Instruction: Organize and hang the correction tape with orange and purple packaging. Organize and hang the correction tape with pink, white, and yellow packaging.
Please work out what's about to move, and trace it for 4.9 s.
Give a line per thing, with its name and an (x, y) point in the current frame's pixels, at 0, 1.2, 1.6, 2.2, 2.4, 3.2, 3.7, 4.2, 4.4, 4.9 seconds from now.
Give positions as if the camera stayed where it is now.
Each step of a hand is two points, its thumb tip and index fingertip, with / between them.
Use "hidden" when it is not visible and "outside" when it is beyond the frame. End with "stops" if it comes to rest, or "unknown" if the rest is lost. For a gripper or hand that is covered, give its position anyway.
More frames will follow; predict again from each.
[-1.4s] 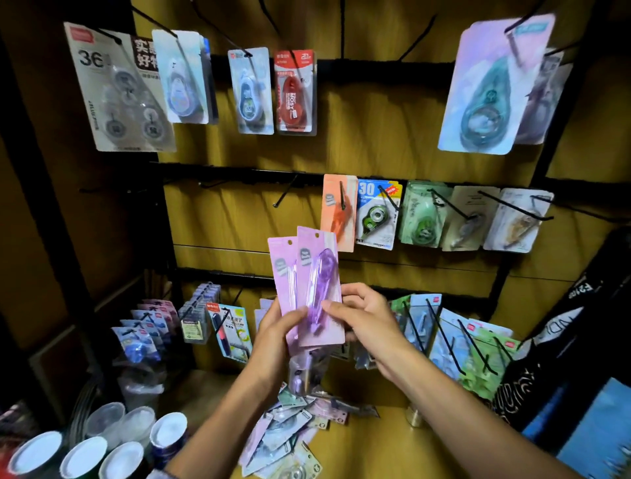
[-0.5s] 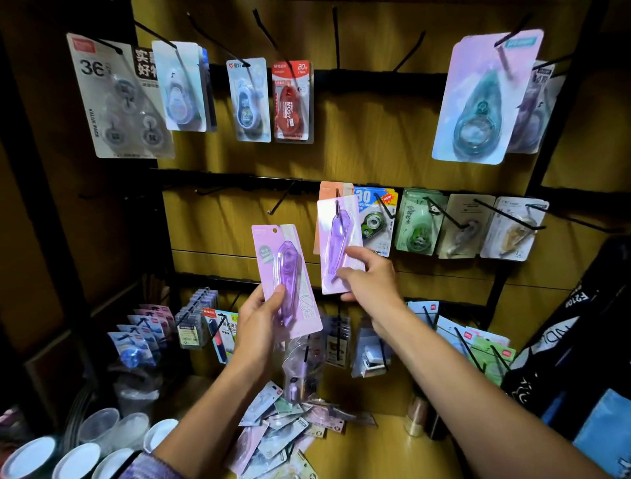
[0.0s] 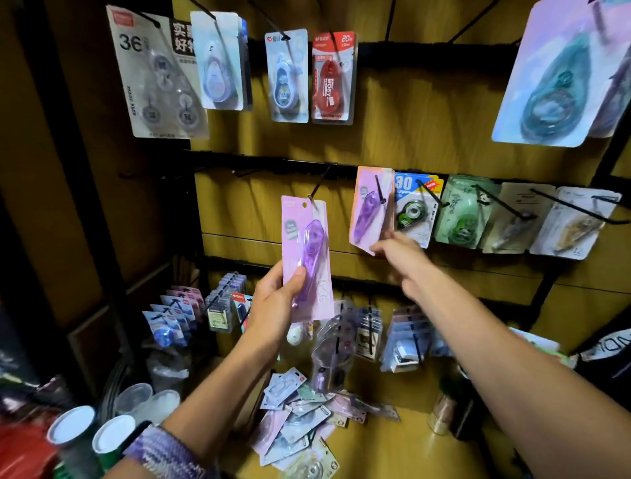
purple correction tape pack: (371, 209) (381, 181) hidden hidden hidden hidden hidden hidden hidden hidden
purple correction tape pack: (307, 257) (387, 249) (367, 211) (371, 217) (371, 217) hidden hidden hidden hidden hidden
pale blue Deli correction tape pack: hidden hidden hidden hidden hidden hidden (341, 407) (355, 435) (366, 450) (377, 464)
pink correction tape pack: (268, 431) (268, 431) (268, 431) (268, 431) (268, 431) (268, 431) (268, 431) (268, 431) (293, 443) (286, 451)
white 12m correction tape pack: hidden hidden hidden hidden hidden hidden (295, 438) (295, 438) (295, 438) (323, 464)
mint green correction tape pack: hidden hidden hidden hidden hidden hidden hidden (329, 414) (348, 422) (370, 433)
left hand: (302, 269)/(313, 260) (344, 313)/(309, 269) (334, 323)/(307, 286) (310, 399)/(289, 371) (311, 457)/(292, 430) (303, 427)/(291, 408) (346, 472)/(340, 445) (341, 456)/(330, 418) (355, 474)/(347, 432) (318, 477)/(309, 453)
right hand: (370, 246)/(375, 231) (415, 273)/(405, 264) (360, 234)/(361, 228) (399, 420)/(402, 401) outside/(386, 456) outside/(364, 454) outside/(370, 469) outside/(372, 475) outside/(373, 478) outside

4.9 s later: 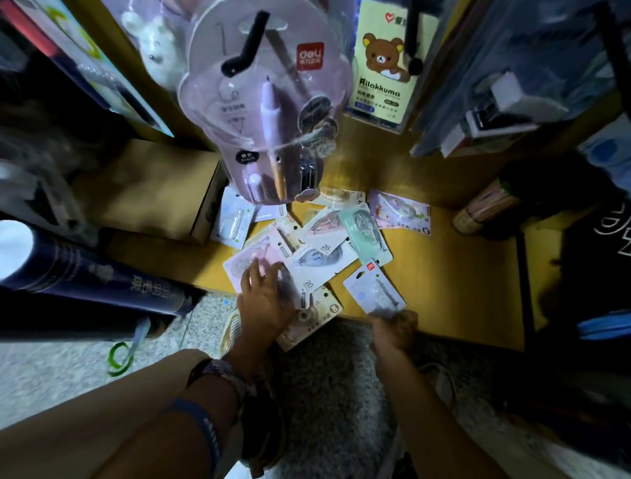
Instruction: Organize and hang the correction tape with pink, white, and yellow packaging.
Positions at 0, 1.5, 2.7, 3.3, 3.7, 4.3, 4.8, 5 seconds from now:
pale blue Deli correction tape pack: (374, 290) (390, 363) (390, 363) (391, 361) (391, 359) hidden hidden hidden
pink correction tape pack: (254, 260) (294, 294) (328, 359) (291, 355) (311, 353) (244, 412) hidden hidden
white 12m correction tape pack: (294, 288) (311, 320) (359, 325) (312, 317) (328, 335) hidden hidden hidden
yellow cartoon correction tape pack: (311, 316) (339, 322) (356, 379) (322, 373) (343, 404) hidden hidden hidden
left hand: (292, 293)/(281, 265) (318, 305)/(290, 310) (349, 354)/(343, 343) (310, 343)/(307, 336) (342, 357)/(326, 336) unknown
right hand: (364, 314)/(392, 313) (346, 296)/(334, 313) (358, 342)/(343, 345) (352, 377)/(359, 366) (392, 357)/(391, 359) unknown

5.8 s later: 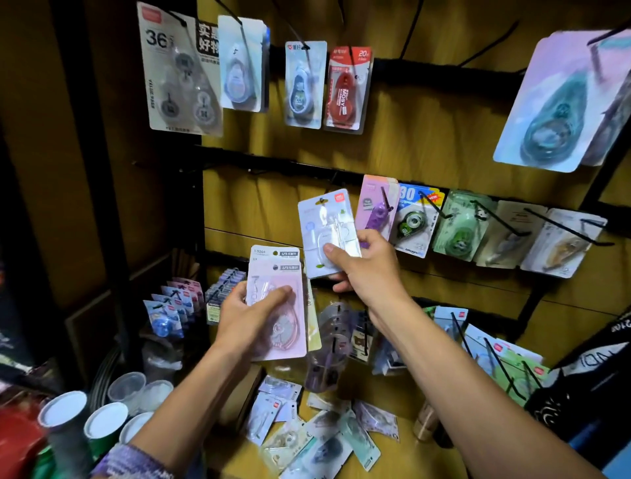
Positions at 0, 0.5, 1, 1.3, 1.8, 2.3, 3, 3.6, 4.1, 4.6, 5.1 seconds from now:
pale blue Deli correction tape pack: (329, 233) (330, 204) (333, 196) stops
pink correction tape pack: (277, 309) (269, 285) (271, 278) (284, 274) (391, 267) (393, 282) (306, 271) (251, 216) (271, 201) (282, 191) (286, 188)
white 12m correction tape pack: (276, 253) (255, 223) (252, 221) (259, 222) (367, 259) (403, 281) (231, 252) (196, 246) (189, 240) (196, 230) (285, 261)
yellow cartoon correction tape pack: (313, 318) (298, 279) (297, 272) (293, 316) (358, 325) (351, 266) (188, 259) (171, 252) (168, 251) (180, 242) (253, 260)
left hand: (288, 290)/(278, 281) (276, 265)/(266, 260) (275, 253)/(263, 254) (268, 246)/(274, 256) (358, 284)/(350, 271) (384, 304)/(359, 271) (233, 272)/(214, 262) (214, 268)/(197, 257) (210, 267)/(193, 255) (216, 258)/(202, 247) (278, 281)/(275, 268)
right hand: (326, 246)/(346, 237) (329, 230)/(329, 214) (301, 248)/(305, 244) (281, 284)/(295, 280) (400, 279)/(400, 287) (408, 301)/(403, 301) (306, 292)/(306, 285) (244, 229)/(266, 218) (264, 205)/(269, 195) (263, 211)/(273, 206) (300, 287)/(303, 280)

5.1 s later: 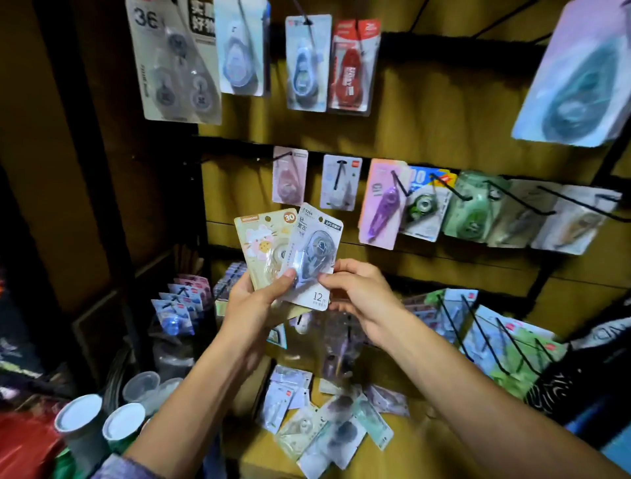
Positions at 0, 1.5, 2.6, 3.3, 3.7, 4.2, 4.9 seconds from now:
white 12m correction tape pack: (313, 257) (620, 276) (562, 217) (567, 224) (567, 224) (567, 224) hidden
yellow cartoon correction tape pack: (268, 255) (612, 291) (529, 263) (447, 274) (426, 247) (269, 205) (193, 198)
left hand: (296, 276)/(291, 262) (556, 293)/(544, 282) (484, 270)/(478, 259) (415, 279)/(412, 270) (362, 270)/(367, 274) (265, 302)/(243, 266) (220, 289)/(169, 242)
right hand: (317, 280)/(320, 273) outside (584, 247)/(585, 226) (427, 296)/(421, 294) (413, 274)/(406, 279) (291, 238)/(287, 244) (227, 215)/(237, 209)

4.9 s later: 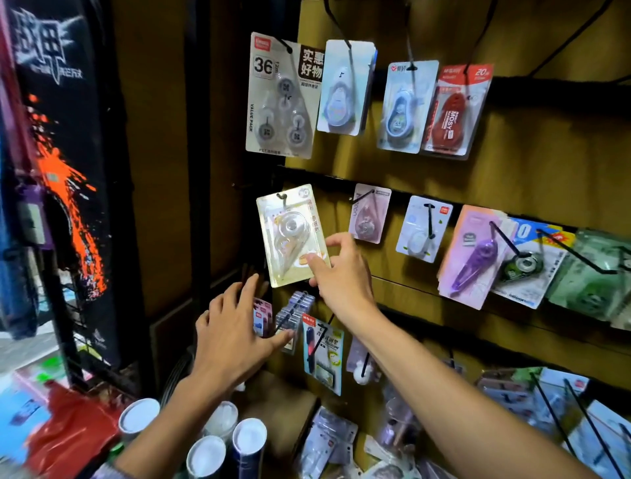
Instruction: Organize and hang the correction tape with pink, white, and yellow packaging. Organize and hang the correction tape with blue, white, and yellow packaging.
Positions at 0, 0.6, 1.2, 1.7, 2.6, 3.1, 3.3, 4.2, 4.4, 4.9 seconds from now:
yellow cartoon correction tape pack: (293, 235) (327, 207) stops
left hand: (293, 325)/(252, 268) (277, 305)/(246, 261) (333, 392)/(307, 347) outside/(353, 477) outside outside outside outside outside outside
right hand: (312, 250)/(322, 246) (317, 236)/(329, 218) (358, 441)/(371, 389) outside outside outside outside outside outside outside

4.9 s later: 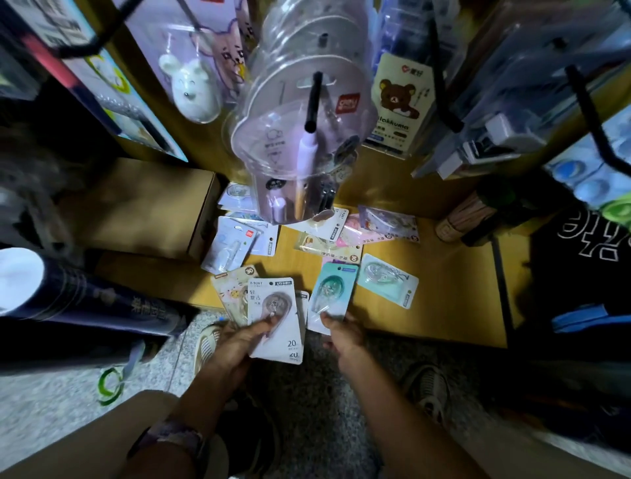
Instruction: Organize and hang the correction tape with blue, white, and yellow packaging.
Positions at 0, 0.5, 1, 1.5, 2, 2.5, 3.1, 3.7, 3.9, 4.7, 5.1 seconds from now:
yellow cartoon correction tape pack: (235, 293) (202, 316) hidden hidden hidden hidden hidden hidden hidden hidden hidden
white 20m correction tape packs: (275, 319) (277, 376) hidden hidden hidden hidden hidden hidden hidden hidden hidden
teal-blue correction tape pack: (332, 296) (378, 326) (445, 286) hidden hidden hidden hidden hidden hidden hidden hidden
left hand: (281, 323)/(277, 310) (285, 391)/(266, 337) unknown
right hand: (320, 315)/(325, 311) (359, 380)/(366, 366) unknown

